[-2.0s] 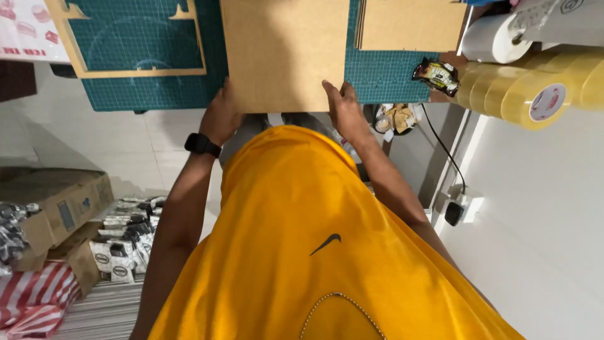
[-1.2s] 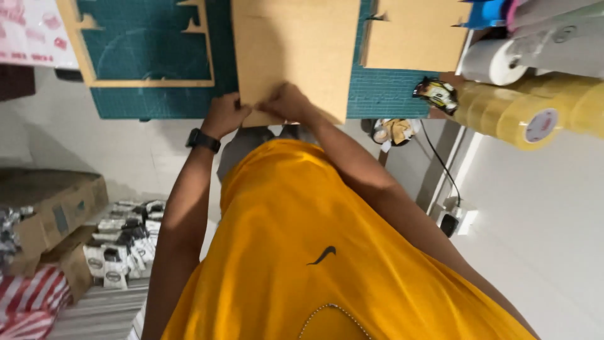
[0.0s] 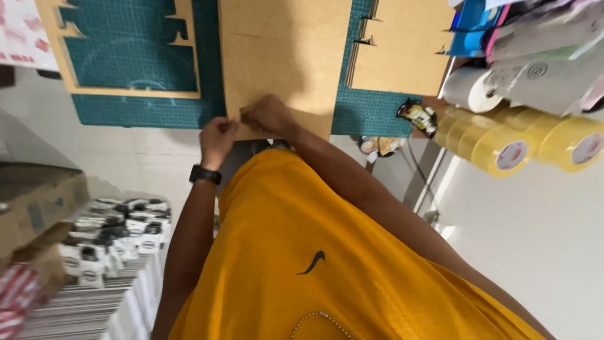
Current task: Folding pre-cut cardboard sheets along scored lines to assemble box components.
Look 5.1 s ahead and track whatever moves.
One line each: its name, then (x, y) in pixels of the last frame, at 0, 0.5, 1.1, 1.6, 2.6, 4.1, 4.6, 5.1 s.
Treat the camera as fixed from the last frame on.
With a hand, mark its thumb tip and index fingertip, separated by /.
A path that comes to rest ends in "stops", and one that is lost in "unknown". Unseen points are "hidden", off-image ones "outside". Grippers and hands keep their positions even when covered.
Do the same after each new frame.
stack of large pre-cut cardboard sheets: (283, 59) (287, 90) (294, 91) (283, 74) (281, 59) (279, 72) (280, 80) (278, 48)
left hand: (238, 121)/(230, 125) (267, 127)/(254, 126) (265, 114)/(251, 113) (281, 145)/(273, 151) (308, 132)/(325, 70) (320, 126)/(319, 67) (313, 131)/(320, 66) (325, 79)/(286, 25)
right hand: (243, 118)/(252, 125) (272, 127)/(291, 126) (285, 113)/(298, 123) (328, 131)/(330, 135) (332, 126)/(322, 132) (311, 127)/(313, 131) (324, 107)/(331, 117) (327, 85)/(335, 90)

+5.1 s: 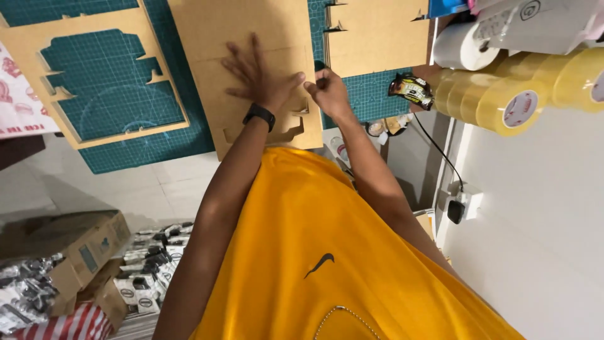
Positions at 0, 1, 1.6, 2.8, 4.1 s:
left hand: (304, 76)/(250, 34) (303, 72)/(244, 34) (302, 74)/(241, 34) (309, 102)/(274, 46) (303, 102)/(277, 43)
right hand: (305, 82)/(315, 85) (301, 71)/(310, 70) (304, 87)/(309, 85) (305, 92)/(300, 94) (298, 96)/(306, 102)

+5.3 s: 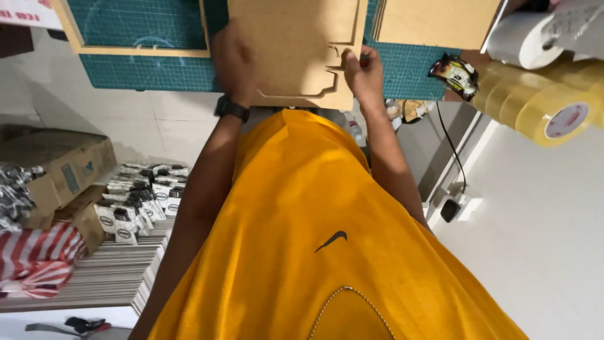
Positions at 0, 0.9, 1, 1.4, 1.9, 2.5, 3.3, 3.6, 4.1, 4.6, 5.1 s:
stack of large pre-cut cardboard sheets: (294, 40) (302, 38) (304, 40) (306, 45) (306, 50) (301, 21) (298, 18) (302, 35) (301, 39) (297, 9) outside
left hand: (241, 50)/(234, 19) (252, 53)/(241, 59) (253, 52)/(243, 59) (252, 52)/(250, 59) (249, 51)/(239, 55) (248, 62)/(240, 61) (257, 78)/(249, 86) (266, 70)/(261, 81) (253, 40)/(246, 71) (248, 52)/(245, 64) (247, 51)/(240, 69)
right hand: (350, 54)/(355, 51) (244, 31)/(268, 54) (245, 32)/(268, 51) (247, 32)/(263, 54) (243, 61)/(271, 71) (251, 58)/(267, 65) (267, 79)/(268, 79) (266, 81)/(276, 85) (262, 42)/(275, 61) (245, 34)/(259, 53) (250, 58)/(267, 71)

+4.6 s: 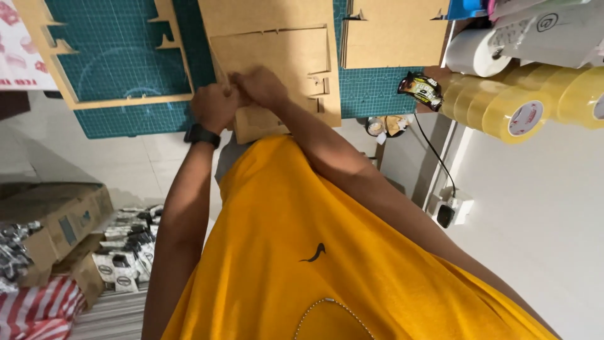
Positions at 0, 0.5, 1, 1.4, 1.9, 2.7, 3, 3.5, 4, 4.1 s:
stack of large pre-cut cardboard sheets: (272, 49) (268, 32) (263, 30) (263, 30) (265, 33) (277, 52) (279, 50) (279, 66) stops
bundle of die-cut cardboard box blanks: hidden hidden hidden hidden hidden (281, 80) (284, 76) (283, 58) (282, 56) (283, 53)
left hand: (232, 91)/(230, 102) (231, 91)/(225, 107) (231, 89)/(226, 104) (231, 95)/(227, 109) (237, 94)/(227, 107) (226, 85)/(228, 99) (211, 117)/(224, 121) (266, 117)/(260, 124) (255, 124)/(251, 123) (258, 118)/(252, 124)
right hand: (227, 76)/(242, 91) (233, 96)/(250, 106) (236, 99)/(245, 100) (237, 96)/(239, 96) (240, 97)/(247, 97) (285, 153)/(284, 131) (292, 117)/(289, 110) (300, 71)/(309, 83) (300, 71)/(311, 80) (301, 69)/(313, 79)

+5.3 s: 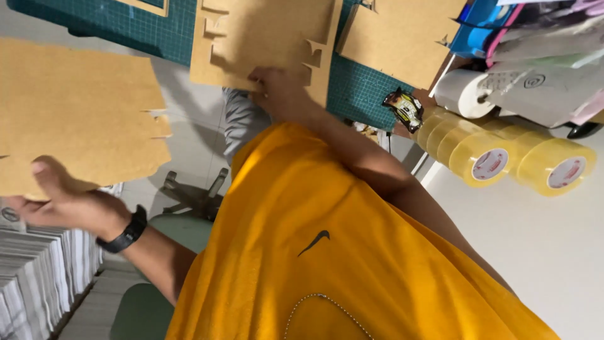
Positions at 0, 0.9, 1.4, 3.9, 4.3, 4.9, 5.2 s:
stack of large pre-cut cardboard sheets: (267, 38) (268, 26) (258, 34) outside outside stops
bundle of die-cut cardboard box blanks: (75, 118) (402, 64) (395, 44) (400, 26) stops
left hand: (42, 165)/outside (269, 46)/(279, 30) (247, 98)/(255, 83) unknown
right hand: (251, 95)/(250, 79) (397, 89)/(391, 89) (395, 66)/(393, 64) (294, 37)/(300, 41) (299, 46)/(301, 48) (298, 56)/(309, 61) (242, 43)/(247, 53)

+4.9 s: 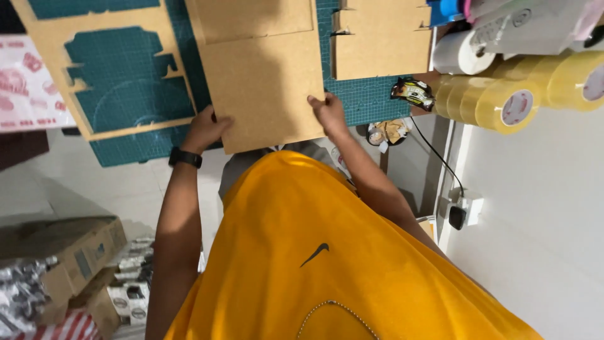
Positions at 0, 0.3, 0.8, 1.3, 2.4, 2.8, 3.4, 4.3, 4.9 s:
stack of large pre-cut cardboard sheets: (260, 57) (259, 53) (255, 45) (258, 47) (263, 77) (263, 77) (264, 87) (267, 91) (260, 81)
left hand: (234, 119)/(228, 112) (231, 120)/(222, 120) (228, 120)/(217, 121) (233, 131)/(219, 135) (262, 133)/(261, 143) (268, 140)/(265, 142) (291, 132)/(292, 139) (294, 142)/(299, 154) (304, 135)/(306, 75)
right hand: (308, 96)/(317, 95) (265, 111)/(270, 115) (232, 125)/(249, 129) (238, 126)/(248, 130) (274, 133)/(286, 133) (271, 135)/(280, 133) (275, 132)/(281, 134) (321, 120)/(332, 134) (314, 125)/(310, 148)

